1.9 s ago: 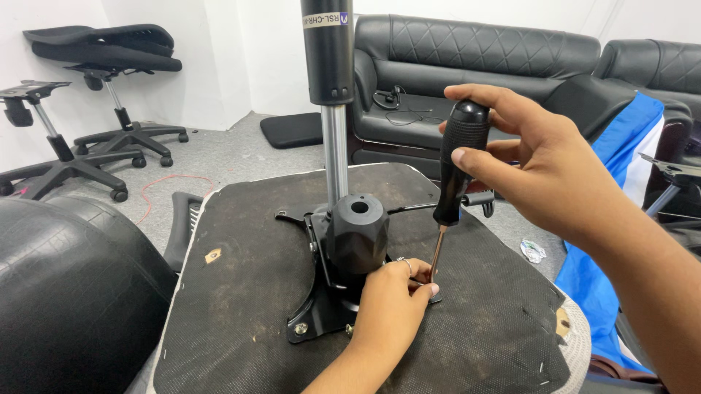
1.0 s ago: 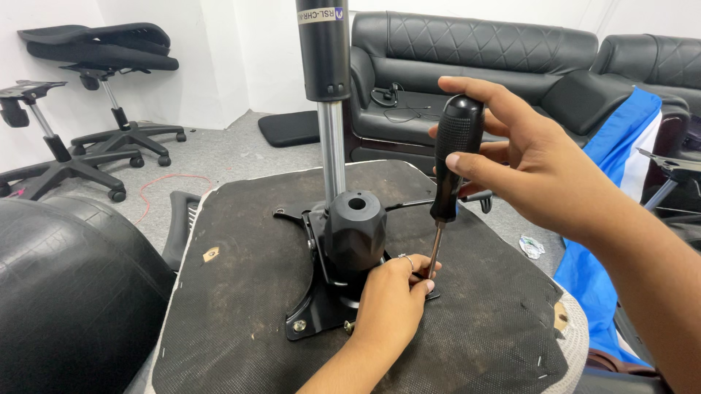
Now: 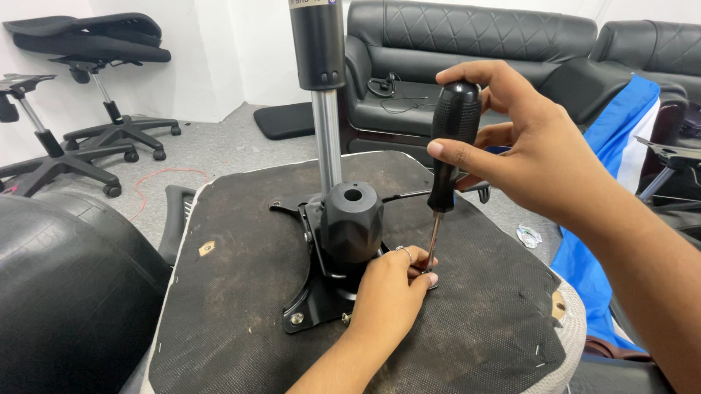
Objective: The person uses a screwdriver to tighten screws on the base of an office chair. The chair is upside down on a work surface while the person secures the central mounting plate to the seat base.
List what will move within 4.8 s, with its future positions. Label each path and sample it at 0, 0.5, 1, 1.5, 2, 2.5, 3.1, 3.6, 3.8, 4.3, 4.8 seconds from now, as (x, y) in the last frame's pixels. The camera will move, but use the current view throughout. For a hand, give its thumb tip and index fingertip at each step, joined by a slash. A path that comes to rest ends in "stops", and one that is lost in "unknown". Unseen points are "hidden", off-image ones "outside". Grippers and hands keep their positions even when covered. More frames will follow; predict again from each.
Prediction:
black-handled screwdriver: (446, 175) (442, 176) (442, 175) (440, 178) (436, 177) (440, 177) (454, 173) (478, 165) (472, 173) (462, 188) (460, 189)
right hand: (438, 155)/(445, 84) (435, 152)/(439, 85) (442, 152)/(440, 78) (445, 156)/(442, 82) (430, 160)/(441, 84) (424, 160)/(439, 84) (445, 143)/(461, 77) (471, 122)/(491, 55) (465, 134)/(480, 71) (450, 150)/(462, 90) (449, 151)/(461, 92)

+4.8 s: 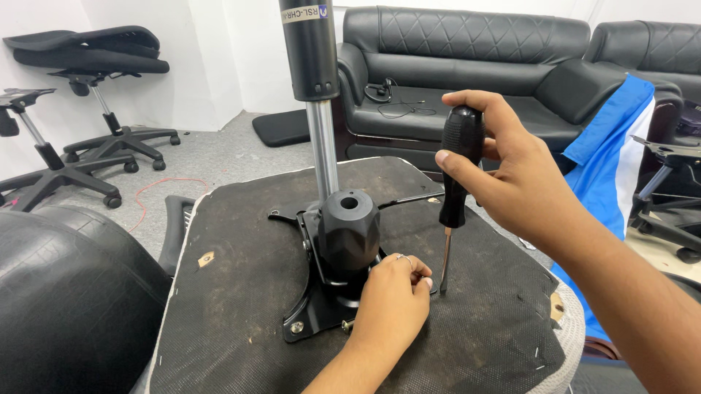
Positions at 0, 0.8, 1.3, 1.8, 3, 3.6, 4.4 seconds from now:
black-handled screwdriver: (455, 197) (465, 174) (462, 185) (458, 190) stops
right hand: (442, 160)/(452, 102) (464, 134)/(488, 74) (458, 153)/(479, 92) (449, 158)/(473, 96) (446, 157)/(472, 98) stops

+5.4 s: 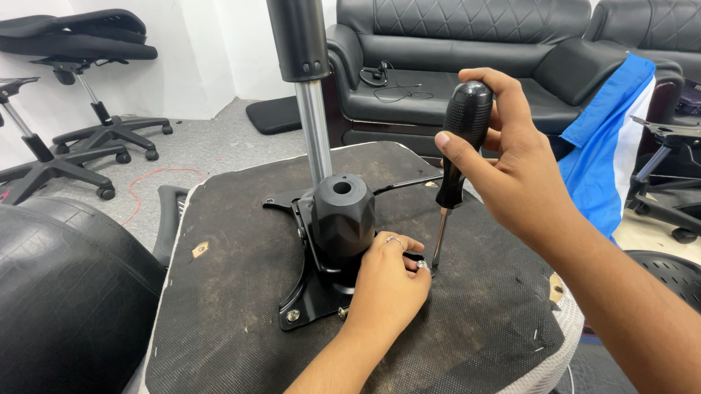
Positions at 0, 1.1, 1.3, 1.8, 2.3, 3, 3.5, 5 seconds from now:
black-handled screwdriver: (453, 174) (454, 175) (455, 175) (471, 150) (472, 152) (470, 162) (463, 164) (452, 166)
right hand: (443, 141)/(467, 78) (446, 141)/(471, 78) (443, 145)/(468, 78) (467, 119)/(510, 46) (480, 113)/(519, 46) (480, 120)/(509, 60) (473, 126)/(495, 61) (439, 138)/(478, 77)

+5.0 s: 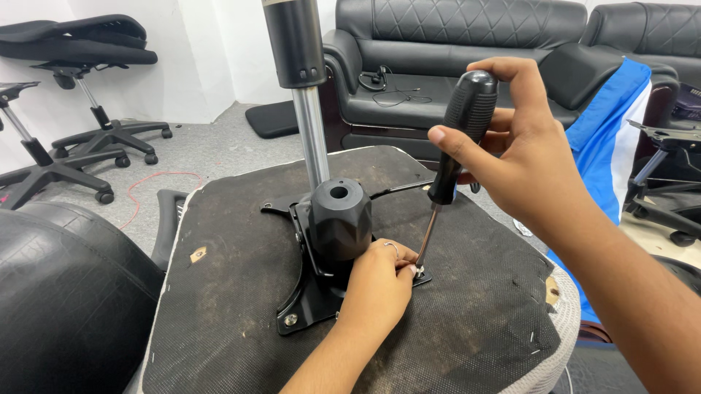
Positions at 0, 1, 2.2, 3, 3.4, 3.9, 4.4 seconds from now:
black-handled screwdriver: (449, 169) (444, 171) (435, 171) (430, 174) (434, 170) (438, 166) (433, 172)
left hand: (415, 266)/(418, 261) (425, 274)/(415, 263) (430, 276)/(419, 260) (426, 271)/(418, 267) stops
right hand: (437, 140)/(475, 80) (439, 147)/(457, 72) (434, 144)/(465, 82) (435, 150)/(441, 76) (447, 147)/(451, 65) (436, 148)/(464, 66) (429, 154)/(450, 63)

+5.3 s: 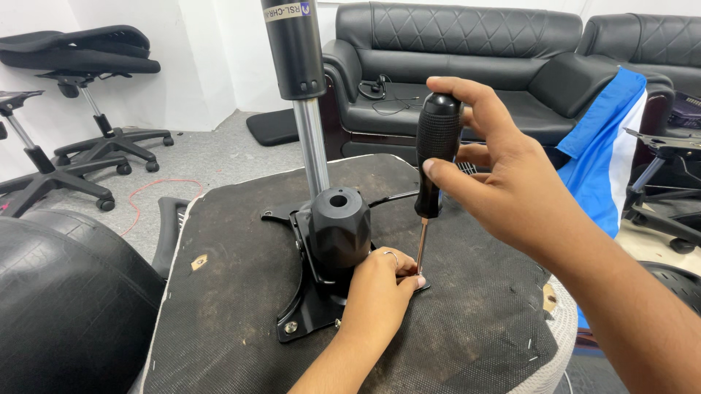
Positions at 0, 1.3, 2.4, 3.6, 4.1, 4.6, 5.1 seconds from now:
right hand: (427, 169)/(435, 79) (430, 156)/(474, 90) (427, 168)/(453, 86) (428, 167)/(446, 91) (436, 158)/(444, 82) (435, 162)/(445, 91) (423, 164)/(447, 84)

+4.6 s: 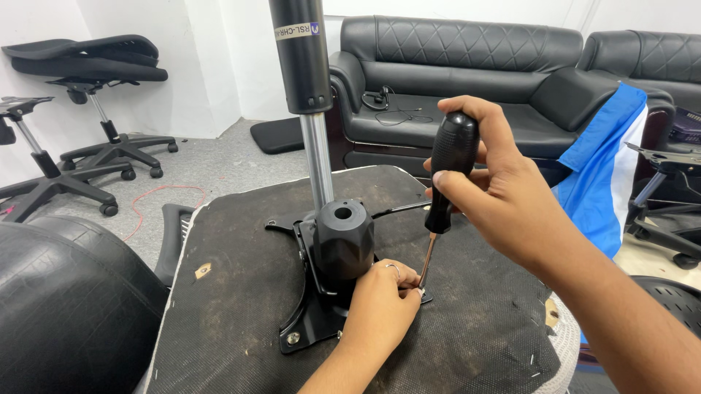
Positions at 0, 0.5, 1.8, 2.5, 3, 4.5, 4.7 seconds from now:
right hand: (437, 176)/(447, 108) (425, 179)/(449, 102) (442, 177)/(445, 100) (436, 178)/(444, 102) (425, 174)/(447, 103) (436, 188)/(443, 107) (422, 190)/(442, 111)

